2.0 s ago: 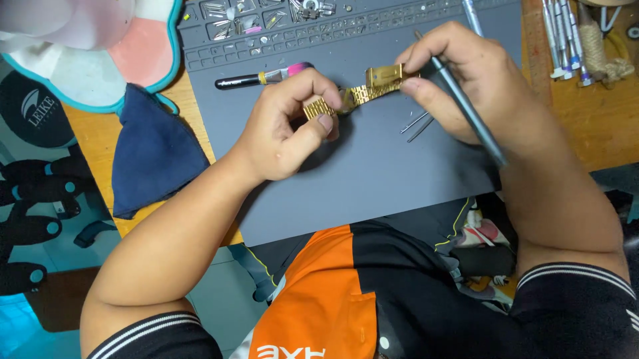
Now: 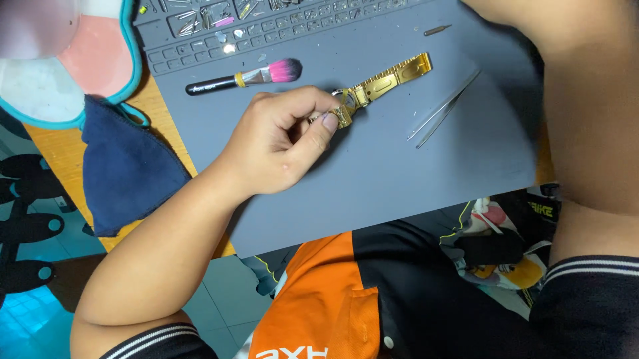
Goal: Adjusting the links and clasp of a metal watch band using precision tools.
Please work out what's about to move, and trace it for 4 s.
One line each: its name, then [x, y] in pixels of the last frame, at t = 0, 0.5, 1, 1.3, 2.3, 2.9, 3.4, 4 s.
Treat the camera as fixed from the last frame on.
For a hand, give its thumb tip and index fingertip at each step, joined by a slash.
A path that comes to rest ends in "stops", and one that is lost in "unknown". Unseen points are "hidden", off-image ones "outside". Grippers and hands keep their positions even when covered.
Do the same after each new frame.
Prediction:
gold metal-band wristwatch: [364, 94] [369, 117] [359, 129] [337, 121] [331, 110] [333, 127] [353, 105] [349, 101]
left hand: [332, 119]/[336, 129] [343, 133]/[354, 135] [333, 133]/[345, 140] [322, 121]/[330, 129] [332, 117]/[334, 112] [350, 132]/[341, 112] [340, 127]/[334, 111] [341, 126]/[337, 107]

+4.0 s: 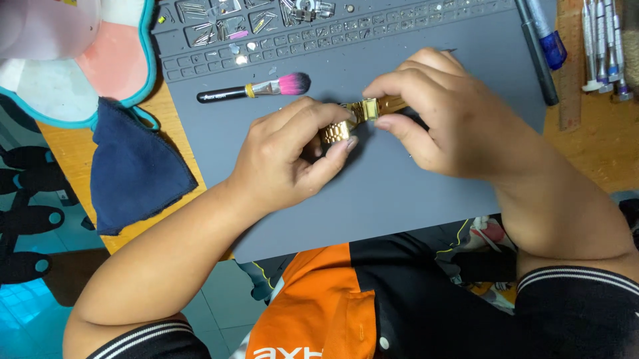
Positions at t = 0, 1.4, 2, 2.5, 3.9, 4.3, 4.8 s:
gold metal-band wristwatch: [359, 113] [364, 119] [360, 118] [357, 112] [349, 105] [349, 102] [347, 99]
left hand: [350, 139]/[347, 119] [363, 143]/[351, 106] [359, 137]/[350, 107] [345, 122]/[350, 98] [341, 131]/[349, 125] stops
right hand: [380, 122]/[370, 98] [372, 135]/[367, 110] [369, 134]/[367, 108] [371, 122]/[369, 103] [356, 147]/[374, 122] [352, 145]/[373, 123] [352, 144]/[373, 126]

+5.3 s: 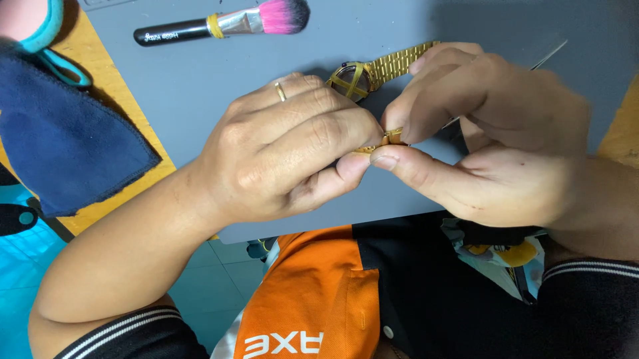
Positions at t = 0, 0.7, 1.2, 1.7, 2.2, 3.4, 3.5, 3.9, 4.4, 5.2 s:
left hand: [366, 152]/[373, 133] [373, 146]/[376, 129] [371, 146]/[374, 128] [367, 144]/[376, 130] [366, 146]/[373, 131] [373, 152]/[380, 131] [371, 151]/[378, 130] [364, 157]/[373, 134] [360, 160]/[372, 131] [369, 165]/[379, 139]
right hand: [374, 147]/[415, 131] [376, 143]/[415, 123] [375, 142]/[412, 124] [375, 145]/[412, 126] [372, 153]/[404, 134] [400, 176]/[395, 119] [398, 177]/[398, 131] [399, 180]/[402, 164] [392, 166]/[438, 144] [404, 179]/[437, 153]

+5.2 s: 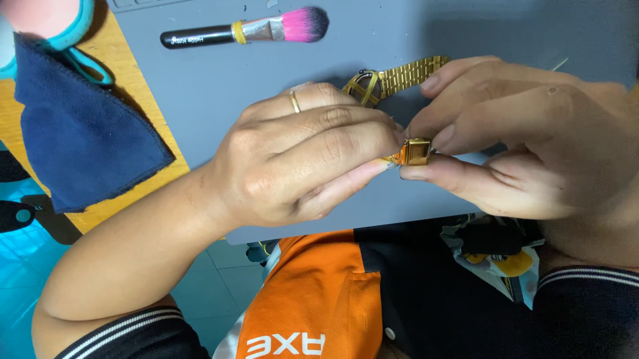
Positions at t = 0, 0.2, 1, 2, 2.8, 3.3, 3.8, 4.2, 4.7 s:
left hand: [385, 161]/[394, 138] [387, 157]/[397, 137] [386, 157]/[394, 133] [385, 155]/[394, 130] [387, 152]/[395, 128] [387, 151]/[395, 126] [387, 151]/[392, 124] [385, 149]/[393, 126] [382, 150]/[390, 129]
right hand: [411, 179]/[444, 154] [409, 174]/[445, 152] [409, 171]/[447, 152] [407, 165]/[447, 150] [403, 161]/[446, 151] [406, 160]/[450, 148] stops

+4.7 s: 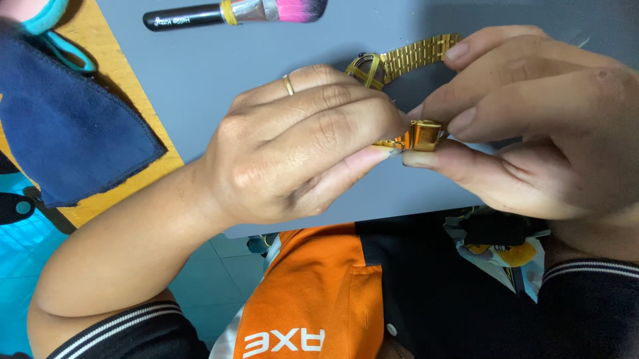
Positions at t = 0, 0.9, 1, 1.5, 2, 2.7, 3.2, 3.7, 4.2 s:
gold metal-band wristwatch: [389, 67] [394, 66] [395, 66] [396, 79] [391, 154] [358, 167] [348, 148] [351, 130] [349, 136]
left hand: [387, 148]/[395, 124] [389, 152]/[402, 127] [389, 153]/[402, 129] [387, 161]/[397, 121] [385, 218]/[365, 177] [395, 222]/[379, 201] [385, 203]/[376, 193] [377, 182]/[386, 158] [393, 165]/[392, 169]
right hand: [414, 154]/[461, 141] [411, 160]/[439, 136] [416, 163]/[429, 139] [409, 164]/[428, 142] [417, 204]/[451, 181] [411, 196]/[448, 195] [414, 162]/[413, 126] [422, 182]/[400, 128] [428, 178]/[402, 129]

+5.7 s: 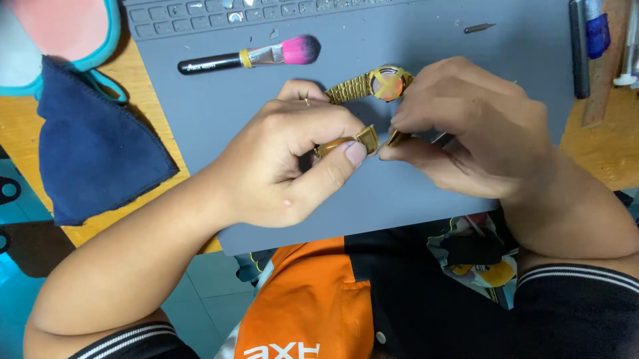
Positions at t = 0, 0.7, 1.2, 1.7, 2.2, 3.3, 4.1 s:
gold metal-band wristwatch: [373, 90] [373, 86] [369, 88] [366, 95] [368, 95] [359, 85] [374, 87]
left hand: [360, 145]/[345, 168] [361, 142]/[369, 147] [355, 140]/[364, 150] [356, 135]/[363, 149] [358, 137]/[363, 147] [362, 138]/[357, 143] [375, 147]/[372, 151]
right hand: [384, 151]/[399, 124] [376, 150]/[384, 132] [370, 153]/[386, 139] [372, 153]/[387, 127] [371, 149]/[383, 136] [358, 145]/[367, 122] [374, 148]/[383, 135]

